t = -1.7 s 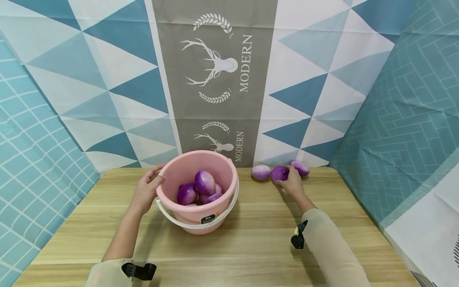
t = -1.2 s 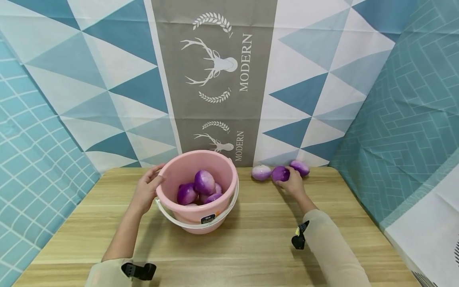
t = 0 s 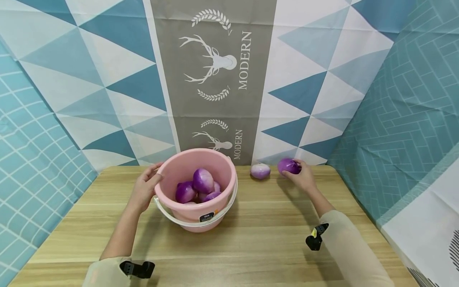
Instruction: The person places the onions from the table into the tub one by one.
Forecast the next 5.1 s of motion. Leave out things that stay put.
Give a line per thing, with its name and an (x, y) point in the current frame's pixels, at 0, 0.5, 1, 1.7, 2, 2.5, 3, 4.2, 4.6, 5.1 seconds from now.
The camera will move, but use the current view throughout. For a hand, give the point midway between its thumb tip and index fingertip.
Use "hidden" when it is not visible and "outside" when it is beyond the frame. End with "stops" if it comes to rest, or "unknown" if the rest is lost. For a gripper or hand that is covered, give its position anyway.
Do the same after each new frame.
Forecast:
purple onion: (289, 167) (293, 164) (295, 162) (294, 159) (292, 158) (288, 154) (284, 152) (268, 148) (261, 147) (255, 146)
right hand: (287, 166) (291, 164) (294, 161) (293, 157) (291, 156) (288, 153) (284, 151) (268, 146) (260, 144) (254, 144)

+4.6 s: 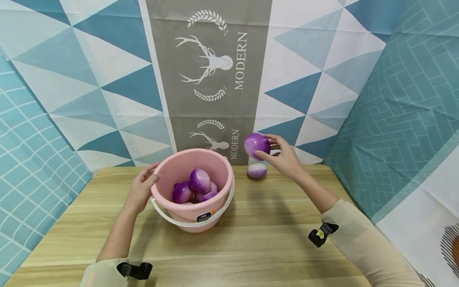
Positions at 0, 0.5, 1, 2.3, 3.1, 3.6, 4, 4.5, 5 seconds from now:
purple onion: (257, 147) (252, 146) (245, 147) (222, 152) (207, 156) (198, 159) (190, 163) (189, 200) (189, 200)
right hand: (256, 144) (250, 144) (243, 145) (220, 150) (204, 154) (194, 158) (185, 162) (189, 162) (211, 151)

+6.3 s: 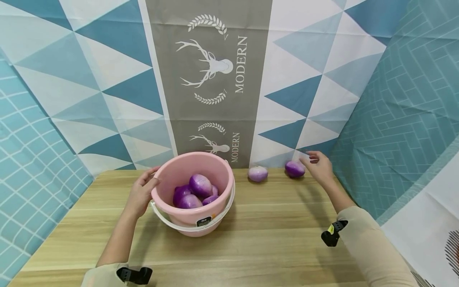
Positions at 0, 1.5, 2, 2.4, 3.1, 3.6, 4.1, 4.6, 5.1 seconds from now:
purple onion: (295, 169) (293, 168) (293, 168) (293, 170) (296, 167) (300, 163) (302, 158) (304, 156) (304, 153)
right hand: (302, 156) (293, 167) (291, 170) (293, 172) (296, 166) (302, 160) (305, 155) (307, 152) (306, 149)

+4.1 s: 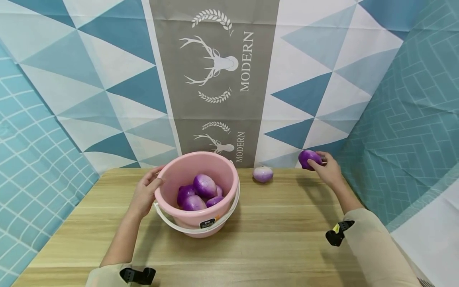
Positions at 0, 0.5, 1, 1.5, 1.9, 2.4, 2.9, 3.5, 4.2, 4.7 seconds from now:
purple onion: (310, 159) (312, 157) (311, 155) (311, 152) (308, 149) (302, 146) (293, 145) (280, 144) (255, 145) (239, 148)
right hand: (312, 156) (314, 153) (314, 150) (314, 148) (311, 145) (304, 142) (295, 141) (280, 139) (254, 140) (237, 144)

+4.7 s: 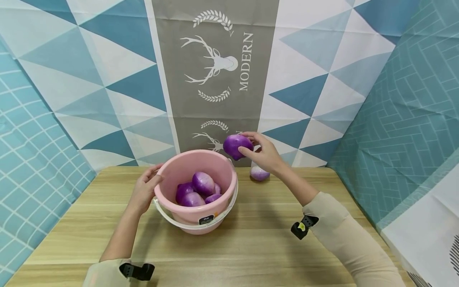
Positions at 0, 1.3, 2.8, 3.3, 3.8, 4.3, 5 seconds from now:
purple onion: (238, 147) (196, 162) (176, 186) stops
right hand: (236, 142) (193, 158) (222, 148) (244, 148) (255, 151) (263, 156) (265, 162)

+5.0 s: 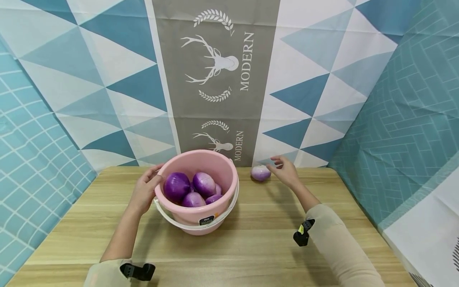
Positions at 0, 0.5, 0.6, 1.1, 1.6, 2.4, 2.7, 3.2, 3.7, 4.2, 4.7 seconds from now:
pale purple and white onion: (260, 173) (260, 173) (260, 173) (261, 173) (260, 172) (264, 172) (267, 171) (273, 170) (276, 168) (277, 166) (274, 165)
right hand: (266, 162) (264, 168) (264, 168) (261, 171) (257, 173) (263, 172) (265, 171) (271, 170) (275, 169) (275, 167) (273, 166)

